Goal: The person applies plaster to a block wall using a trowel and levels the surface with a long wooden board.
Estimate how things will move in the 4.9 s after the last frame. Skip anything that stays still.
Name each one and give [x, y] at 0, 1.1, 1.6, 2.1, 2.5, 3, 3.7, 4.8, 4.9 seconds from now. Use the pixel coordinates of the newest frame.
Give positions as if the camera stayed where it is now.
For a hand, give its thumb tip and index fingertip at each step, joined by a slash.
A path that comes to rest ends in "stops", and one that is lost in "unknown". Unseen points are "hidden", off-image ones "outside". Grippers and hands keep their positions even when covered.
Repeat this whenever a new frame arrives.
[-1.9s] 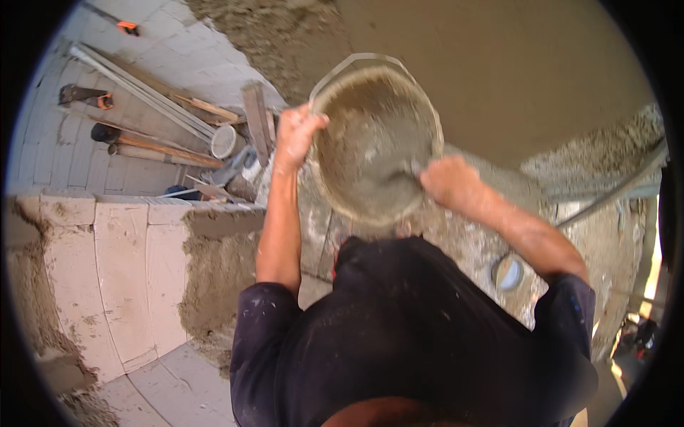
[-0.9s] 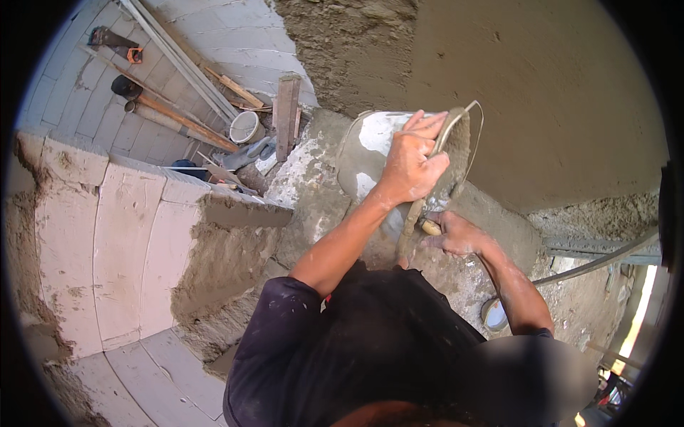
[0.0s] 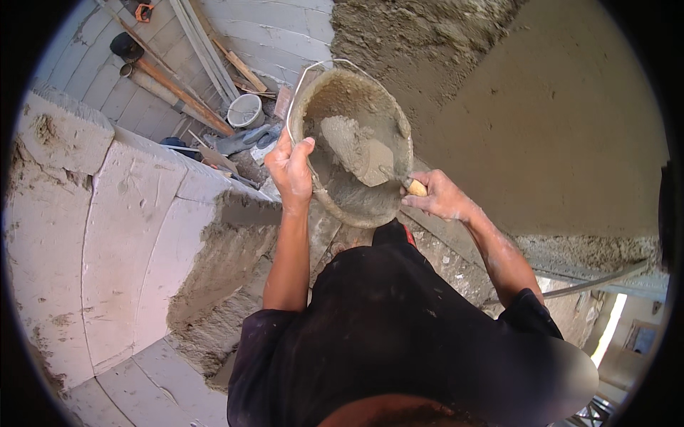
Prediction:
mortar-coated white bucket with wire handle: [349, 147] [322, 131] [357, 151] [439, 153] [435, 157] [379, 150] [352, 151] [316, 174] [315, 173]
pointed trowel with wooden handle: [383, 169] hidden [397, 156] [409, 176] [402, 183] [373, 172] [365, 156] [321, 71] [304, 56]
left hand: [306, 139]/[303, 117] [283, 135]/[279, 128] [352, 137]/[356, 113] [429, 145]/[443, 119] [405, 148]/[414, 126] [324, 123]/[335, 104] [311, 128]/[318, 102] [288, 173]/[284, 161] [289, 172]/[285, 160]

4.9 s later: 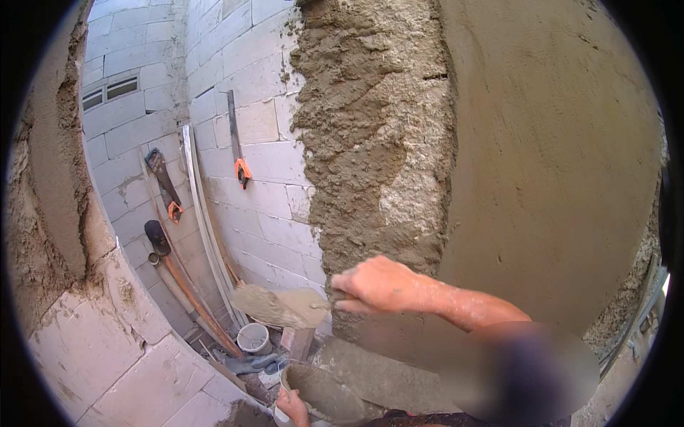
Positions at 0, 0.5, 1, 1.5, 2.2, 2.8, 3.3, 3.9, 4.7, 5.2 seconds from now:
mortar-coated white bucket with wire handle: [320, 393] [337, 365] [336, 409] outside [460, 416] outside hidden hidden hidden hidden
pointed trowel with wooden handle: [302, 307] [368, 24] hidden hidden hidden outside hidden hidden hidden hidden
long wooden screed board: [637, 315] [637, 315] [637, 315] [637, 315] [637, 315] [637, 315] [637, 315] [637, 315] [616, 317] [642, 276]
left hand: [297, 392]/[293, 382] [308, 378]/[301, 370] [315, 419]/[306, 416] outside [442, 414]/[432, 416] outside outside outside [616, 342]/[606, 339] [649, 298]/[641, 289]
right hand: [344, 304]/[350, 291] [370, 23]/[364, 31] outside outside unknown

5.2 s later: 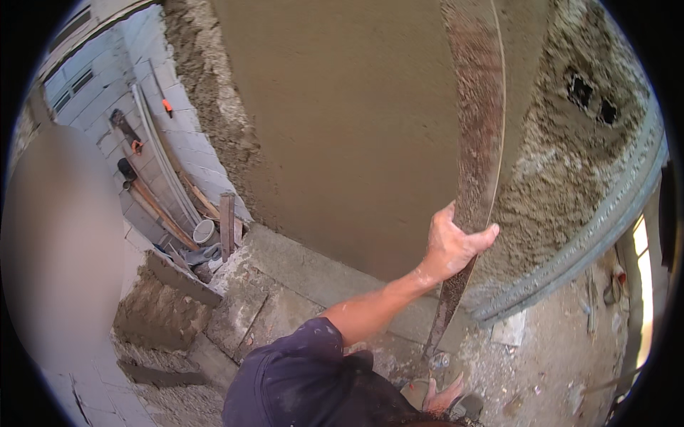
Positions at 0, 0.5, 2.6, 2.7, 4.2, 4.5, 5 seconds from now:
long wooden screed board: [477, 181] [310, 83] outside [275, 11] [304, 168] [301, 152] [308, 182]
left hand: [497, 231]/[482, 205] [277, 22]/[291, 32] outside [224, 8]/[210, 12] [278, 155]/[272, 167] [272, 141]/[263, 155] [277, 175]/[274, 189]
right hand: [432, 382]/[463, 374] [456, 258]/[481, 241] unknown

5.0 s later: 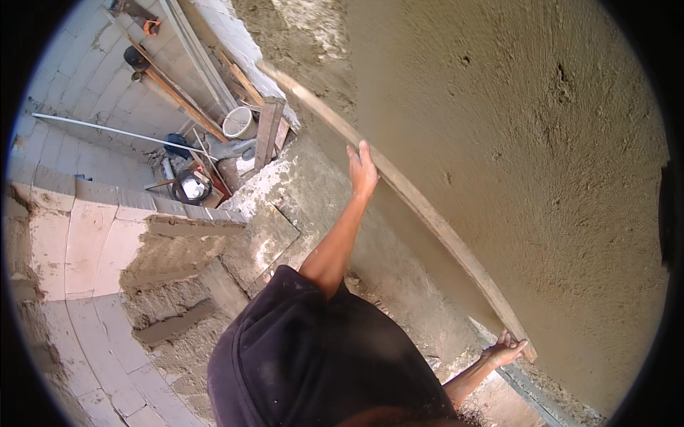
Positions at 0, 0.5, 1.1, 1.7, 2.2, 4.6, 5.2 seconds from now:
long wooden screed board: [417, 201] [423, 181] [423, 179] [383, 198] [426, 77] outside outside
left hand: [364, 142]/[350, 148] [348, 94]/[326, 100] [362, 107]/[340, 113] [346, 148]/[336, 155] [354, 7]/[315, 24] [286, 357]/[287, 347] [347, 346]/[346, 339]
right hand: [527, 341]/[521, 340] [529, 334]/[522, 332] [535, 344]/[528, 339] [481, 310]/[475, 305] [563, 336]/[552, 329] unknown

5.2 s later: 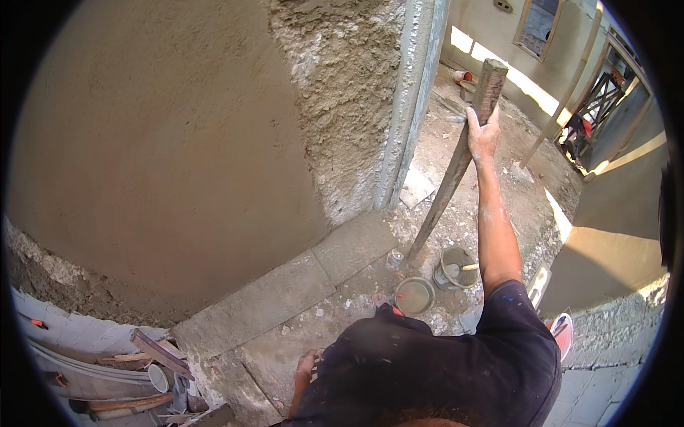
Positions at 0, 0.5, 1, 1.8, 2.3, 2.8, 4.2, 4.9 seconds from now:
long wooden screed board: [462, 158] [419, 124] [415, 156] stops
mortar bucket with string-tied handle: hidden hidden hidden [429, 391] [429, 391] [429, 391] [359, 312] [335, 340]
left hand: [316, 349]/[318, 348] [347, 317]/[347, 318] [335, 331]/[338, 332] [368, 214]/[373, 203] unknown
right hand: [468, 106]/[483, 100] [410, 99]/[428, 88] [425, 337]/[431, 334] [395, 382]/[381, 381] [401, 378]/[393, 386] [427, 393]/[435, 385] [384, 296]/[382, 303] [466, 271]/[468, 269]

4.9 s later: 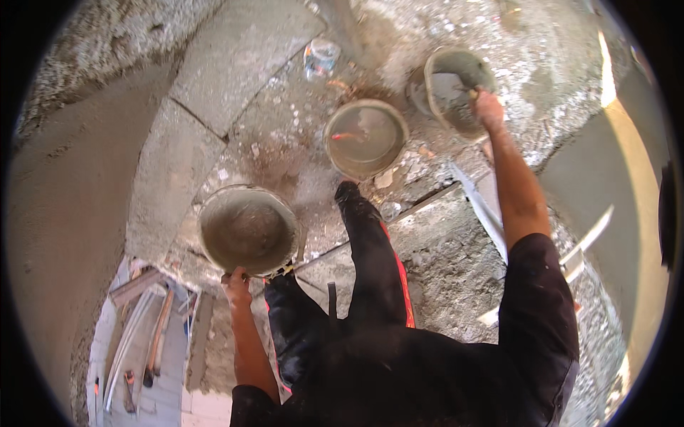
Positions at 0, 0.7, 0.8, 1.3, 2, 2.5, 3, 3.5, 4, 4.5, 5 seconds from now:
pointed trowel with wooden handle: [463, 91] [506, 107] [499, 119] [235, 237] [181, 241] [185, 258] [201, 274] [209, 270] [209, 286] [177, 262] [211, 272]
mortar bucket with string-tied handle: [248, 231] [276, 236] [270, 238] [224, 238] [282, 215] [255, 208] [237, 223] [269, 220] [268, 223] [264, 226] [276, 226]
left hand: [239, 267]/[235, 266] [249, 279]/[240, 280] [241, 286]/[232, 287] [204, 286]/[197, 285] [261, 267]/[265, 266] [254, 262]/[261, 261] [249, 269]/[254, 270] [268, 274]/[272, 275] [267, 275]/[270, 276] [265, 274]/[267, 276] [278, 269]/[281, 271]
right hand: [470, 97]/[473, 92] [509, 136]/[521, 136] [499, 153]/[509, 151] [261, 265]/[263, 251] [191, 238]/[187, 231] [195, 252]/[193, 248] [201, 267]/[198, 266] [205, 268]/[200, 262] [203, 279]/[197, 273] [174, 252]/[176, 248] [219, 266]/[215, 261]

